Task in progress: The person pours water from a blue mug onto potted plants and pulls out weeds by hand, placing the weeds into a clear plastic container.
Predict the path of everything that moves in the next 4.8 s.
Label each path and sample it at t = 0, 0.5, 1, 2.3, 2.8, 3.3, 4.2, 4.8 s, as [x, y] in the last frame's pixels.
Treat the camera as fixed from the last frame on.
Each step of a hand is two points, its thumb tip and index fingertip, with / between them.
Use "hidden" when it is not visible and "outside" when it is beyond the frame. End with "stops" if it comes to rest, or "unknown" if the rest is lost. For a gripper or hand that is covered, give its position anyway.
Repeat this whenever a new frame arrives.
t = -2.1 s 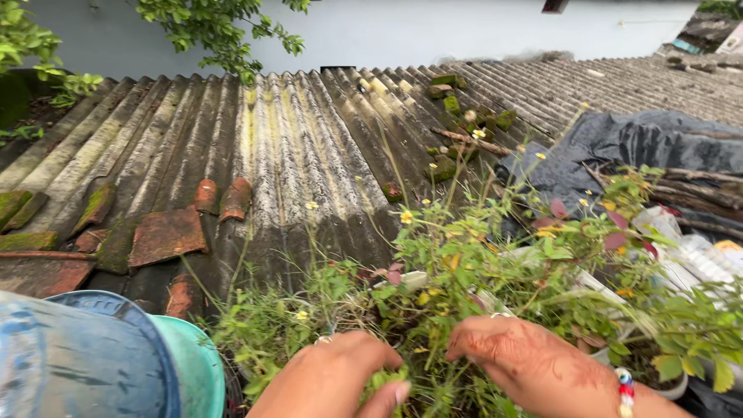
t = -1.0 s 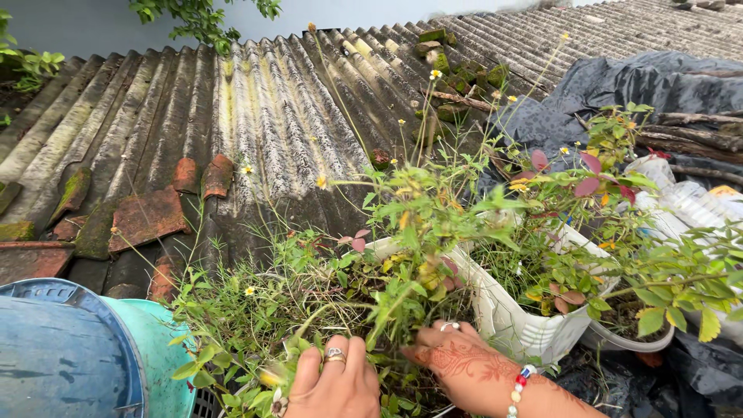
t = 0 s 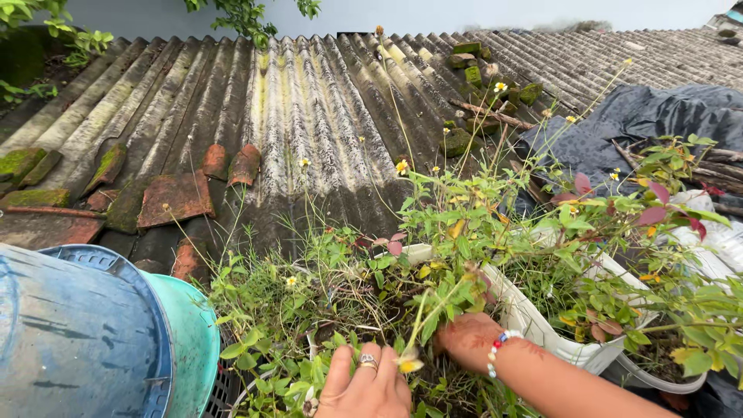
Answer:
left hand: [390, 387]/[383, 373] [396, 388]/[385, 376] [398, 387]/[387, 374] [397, 383]/[383, 375] [395, 383]/[382, 376] [397, 386]/[383, 376] [398, 389]/[388, 374] [393, 383]/[399, 365]
right hand: [452, 340]/[447, 335] [443, 349]/[441, 347] [431, 343]/[432, 333] [442, 359]/[431, 354] [451, 370]/[431, 365] [455, 372]/[440, 367] [457, 370]/[446, 364] [475, 354]/[470, 340]

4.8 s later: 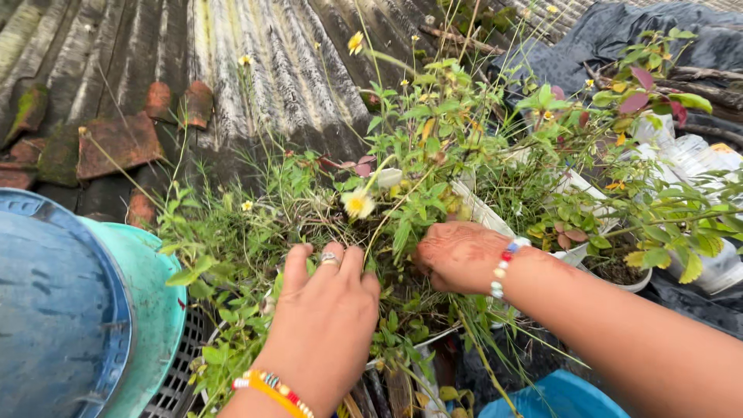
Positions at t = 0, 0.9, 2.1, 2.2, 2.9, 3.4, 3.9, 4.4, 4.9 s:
small dry leaf scrap: hidden [401, 129] hidden hidden outside stops
left hand: [355, 307]/[361, 290] [253, 268]/[281, 229] outside outside outside outside outside outside outside
right hand: [440, 278]/[435, 265] [410, 123]/[393, 125] outside outside outside outside unknown

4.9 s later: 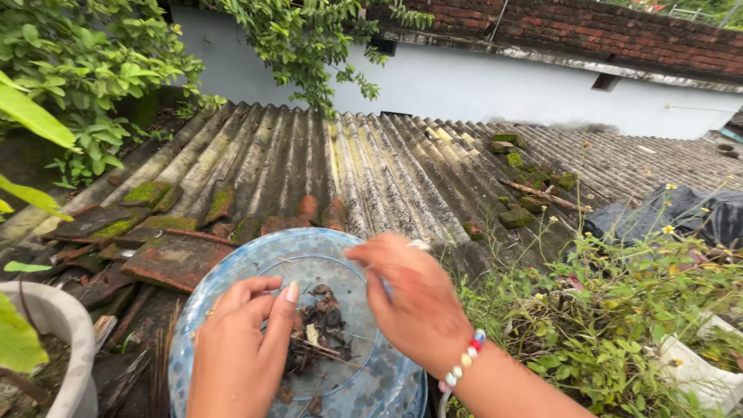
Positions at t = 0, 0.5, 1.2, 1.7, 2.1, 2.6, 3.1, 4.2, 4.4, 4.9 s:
left hand: [293, 300]/[286, 311] [363, 278]/[338, 256] [581, 317]/[558, 300] [635, 367]/[608, 342] [657, 399]/[632, 374] outside outside/[734, 347] [708, 414]/[694, 395] outside/[706, 399] outside/[684, 415]
right hand: [373, 286]/[359, 271] [454, 241]/[444, 230] [665, 259]/[654, 246] [678, 299]/[663, 286] outside outside outside outside [723, 404]/[710, 390] [672, 392]/[662, 382]

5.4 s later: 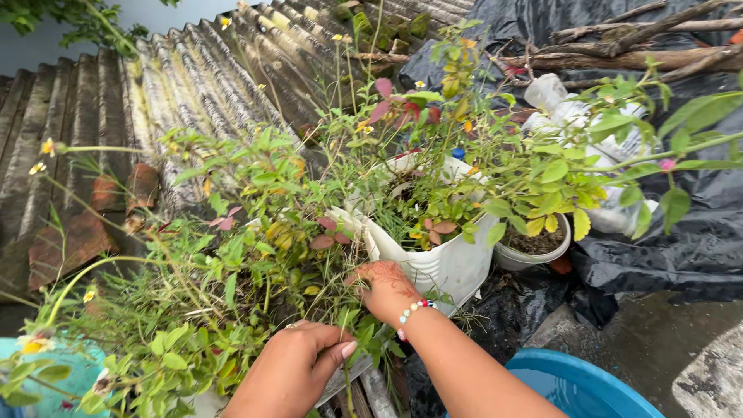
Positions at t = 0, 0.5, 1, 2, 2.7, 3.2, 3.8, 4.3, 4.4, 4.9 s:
small green leaf: hidden hidden hidden hidden [232, 262] outside outside outside outside hidden
left hand: [350, 351]/[347, 343] [356, 345]/[355, 339] [351, 336]/[348, 334] [357, 330]/[355, 324] [271, 329]/[279, 298] outside outside outside outside outside
right hand: [362, 294]/[351, 285] [370, 295]/[354, 281] [367, 308]/[353, 301] [401, 288]/[397, 283] [266, 264]/[252, 248] outside outside outside outside outside

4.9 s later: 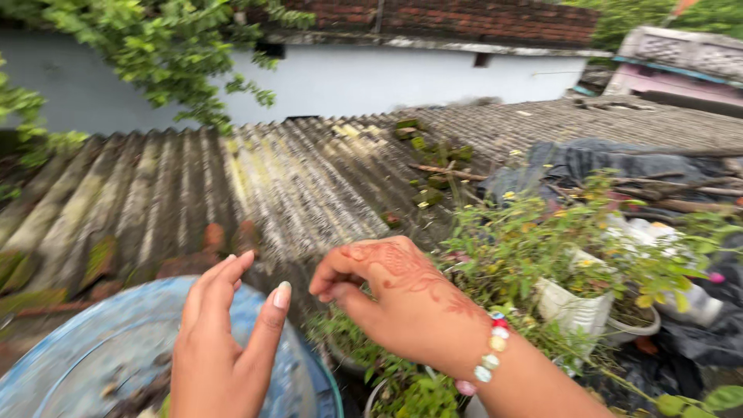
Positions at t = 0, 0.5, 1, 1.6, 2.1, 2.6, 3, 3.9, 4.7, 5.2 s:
thin grass stem: hidden hidden hidden hidden hidden hidden hidden [557, 363] [585, 346] [610, 336]
left hand: [281, 296]/[247, 260] [470, 237]/[438, 212] [705, 216]/[669, 200] [679, 313]/[656, 300] [600, 366]/[585, 356] [594, 373]/[578, 361] [607, 364]/[591, 353] [604, 347]/[586, 335] [630, 344]/[611, 334] [630, 337]/[612, 324]
right hand: [340, 293]/[325, 290] [614, 210]/[585, 206] outside [688, 309]/[675, 304] [583, 356]/[579, 351] [551, 382]/[550, 378] [559, 391]/[553, 374] [568, 373]/[566, 376] [600, 354]/[599, 355] [628, 334]/[626, 334]

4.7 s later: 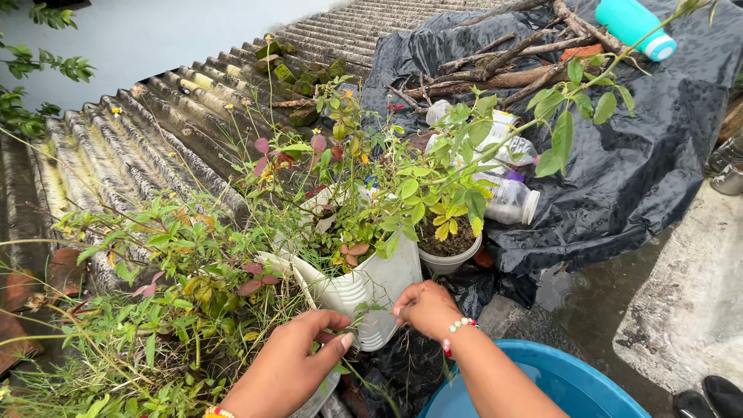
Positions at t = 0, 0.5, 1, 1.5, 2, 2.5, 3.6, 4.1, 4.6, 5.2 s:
thin grass stem: [381, 309] [399, 293] [384, 289] [375, 286] [349, 252] [127, 223] hidden hidden hidden hidden
left hand: [349, 340]/[347, 323] [362, 323]/[356, 304] [380, 303]/[375, 301] [346, 303]/[347, 301] [324, 265]/[333, 265] [92, 233]/[151, 241] outside outside outside outside
right hand: [397, 312]/[398, 313] [416, 283]/[416, 283] [396, 287]/[393, 280] [399, 267]/[400, 258] [374, 215]/[370, 212] [142, 192]/[118, 188] unknown

